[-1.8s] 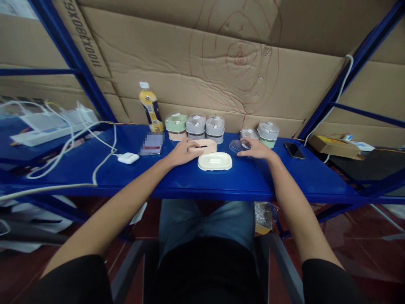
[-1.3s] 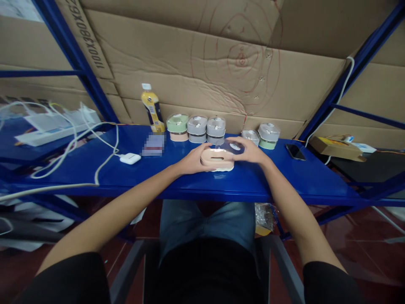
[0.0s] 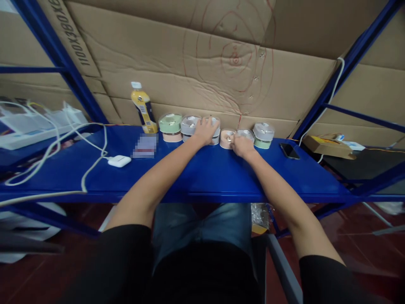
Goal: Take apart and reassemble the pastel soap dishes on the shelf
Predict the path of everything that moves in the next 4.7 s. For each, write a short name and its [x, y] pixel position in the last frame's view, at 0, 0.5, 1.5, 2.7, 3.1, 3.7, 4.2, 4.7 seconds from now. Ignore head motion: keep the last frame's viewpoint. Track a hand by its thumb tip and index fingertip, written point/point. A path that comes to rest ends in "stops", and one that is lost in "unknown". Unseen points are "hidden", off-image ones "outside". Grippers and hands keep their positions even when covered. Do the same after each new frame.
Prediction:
gray soap dish: [213, 127] [215, 127] [212, 157] [203, 149] [213, 157] [214, 158] [215, 157] [244, 128]
clear soap dish lid: hidden hidden [213, 152] [238, 151] [231, 145] [215, 154] [216, 153] hidden
left hand: [218, 145]/[220, 123] [220, 139]/[224, 123] [213, 170]/[212, 142] [202, 156]/[199, 152] [213, 168]/[212, 148] [213, 172]/[210, 140] [212, 170]/[209, 143] [222, 152]/[221, 133]
right hand: [229, 144]/[233, 138] [233, 136]/[235, 139] [208, 166]/[207, 145] [238, 162]/[239, 145] [225, 157]/[220, 138] [214, 166]/[208, 146] [219, 170]/[211, 147] [240, 130]/[251, 122]

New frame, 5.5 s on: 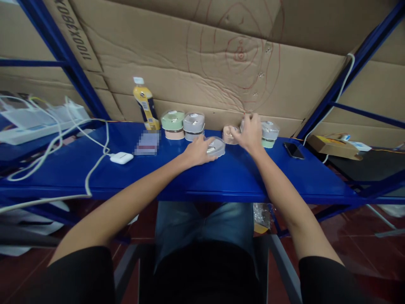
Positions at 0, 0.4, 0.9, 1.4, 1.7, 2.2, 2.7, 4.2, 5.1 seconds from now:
gray soap dish: [215, 149] [214, 155] [218, 152] [203, 144] [216, 150] [217, 156] [218, 156] [234, 127] [234, 127]
gray soap dish: [194, 122] [194, 122] [194, 122] [194, 122] [194, 122] [194, 122] [194, 122] [195, 123] [213, 130]
clear soap dish lid: hidden [214, 151] [238, 137] [240, 149] [245, 144] [219, 151] [218, 151] hidden hidden
left hand: [218, 159]/[216, 142] [215, 170]/[212, 137] [215, 160]/[216, 155] [203, 149]/[199, 147] [213, 157]/[212, 146] [219, 169]/[214, 138] [216, 169]/[216, 142] [225, 123]/[213, 110] [213, 142]/[218, 124]
right hand: [227, 129]/[239, 119] [208, 166]/[209, 145] [233, 140]/[235, 134] [235, 158]/[237, 145] [236, 154]/[240, 141] [213, 164]/[210, 144] [212, 163]/[208, 145] [260, 119]/[245, 126] [246, 124]/[242, 129]

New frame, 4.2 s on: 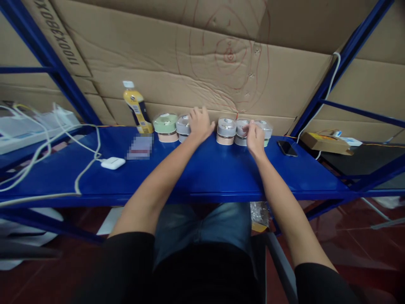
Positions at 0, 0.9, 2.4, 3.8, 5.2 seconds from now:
gray soap dish: [188, 125] [205, 132] [202, 147] [209, 156] [205, 136]
clear soap dish lid: hidden hidden [237, 146] [211, 150] hidden
left hand: [218, 123]/[206, 111] [206, 143]/[210, 125] [201, 153]/[199, 149] [208, 169]/[207, 146] [200, 152]/[195, 141]
right hand: [251, 118]/[238, 126] [237, 124]/[234, 130] [233, 154]/[237, 144] [212, 166]/[211, 140] [221, 147]/[223, 143]

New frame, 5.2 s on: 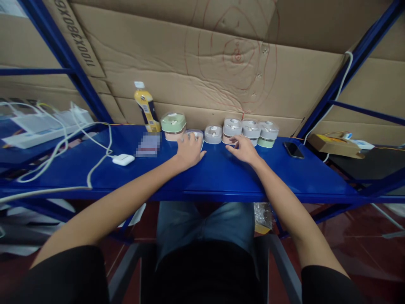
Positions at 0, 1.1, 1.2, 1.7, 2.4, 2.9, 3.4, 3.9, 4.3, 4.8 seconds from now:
gray soap dish: [194, 138] [216, 157] [215, 157] [200, 147] [213, 158] [215, 159] [203, 139] [212, 126] stops
clear soap dish lid: hidden [240, 143] [241, 145] [240, 151] [220, 152] [218, 153] hidden hidden hidden hidden
left hand: [205, 152]/[200, 140] [213, 168]/[216, 159] [212, 165]/[215, 159] [199, 153]/[196, 150] [213, 171]/[211, 143] [214, 172]/[211, 141] [205, 149]/[195, 130] [217, 126]/[200, 120] [207, 121]/[199, 115] [181, 127]/[163, 116]
right hand: [226, 147]/[228, 143] [231, 149]/[235, 142] [233, 150]/[237, 144] [237, 161]/[238, 147] [218, 161]/[214, 142] [212, 166]/[206, 149] [230, 133]/[225, 132] [243, 124]/[238, 134] stops

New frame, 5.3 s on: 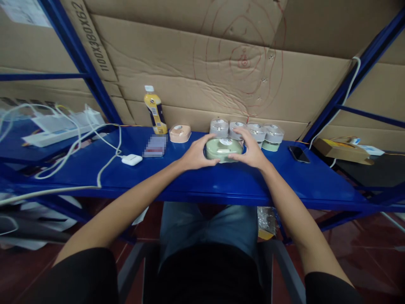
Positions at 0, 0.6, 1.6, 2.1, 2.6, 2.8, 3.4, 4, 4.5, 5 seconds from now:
green soap dish: [223, 149] [221, 161] [204, 147] [220, 158] [221, 158] [221, 158] [221, 158] [219, 160] [198, 142] [200, 135]
clear soap dish lid: [225, 144] [229, 150] [244, 153] [239, 144] [224, 151] [223, 152] [223, 152] [221, 154] hidden hidden
left hand: [218, 160]/[217, 135] [219, 171]/[222, 148] [203, 154]/[199, 151] [219, 169]/[218, 148] [223, 171]/[218, 140] [222, 171]/[217, 140] [222, 171]/[221, 143] [220, 173]/[219, 150] [205, 149]/[191, 140] [194, 137]/[191, 128]
right hand: [225, 157]/[228, 132] [225, 162]/[226, 145] [242, 165]/[241, 149] [232, 155]/[231, 138] [220, 167]/[214, 147] [219, 165]/[215, 146] [221, 165]/[218, 144] [218, 169]/[216, 147] [223, 149]/[222, 146] [224, 149]/[222, 150]

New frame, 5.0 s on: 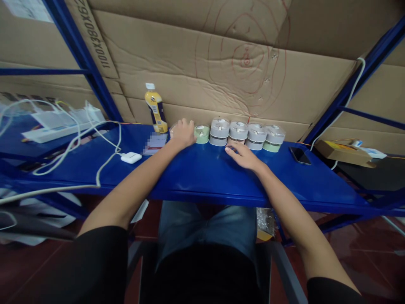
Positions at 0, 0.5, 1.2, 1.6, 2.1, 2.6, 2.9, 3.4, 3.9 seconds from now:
pink soap dish: [179, 133] [174, 144] [221, 162] [224, 160] [225, 159] [196, 149] [201, 149] [225, 161] [223, 162]
clear soap dish lid: hidden hidden [222, 157] [239, 141] [242, 139] [241, 139] [241, 140] [234, 150] [223, 157]
left hand: [194, 136]/[191, 127] [193, 158]/[188, 143] [223, 178]/[222, 146] [221, 170]/[223, 149] [219, 167]/[220, 163] [196, 156]/[193, 154] [199, 159]/[197, 155] [223, 173]/[220, 151] [223, 176]/[218, 148]
right hand: [224, 149]/[223, 150] [223, 150]/[222, 151] [216, 173]/[214, 151] [231, 150]/[234, 137] [235, 145]/[241, 134] [235, 145]/[241, 133] [234, 146]/[240, 134] [228, 161]/[226, 141] [221, 176]/[215, 151]

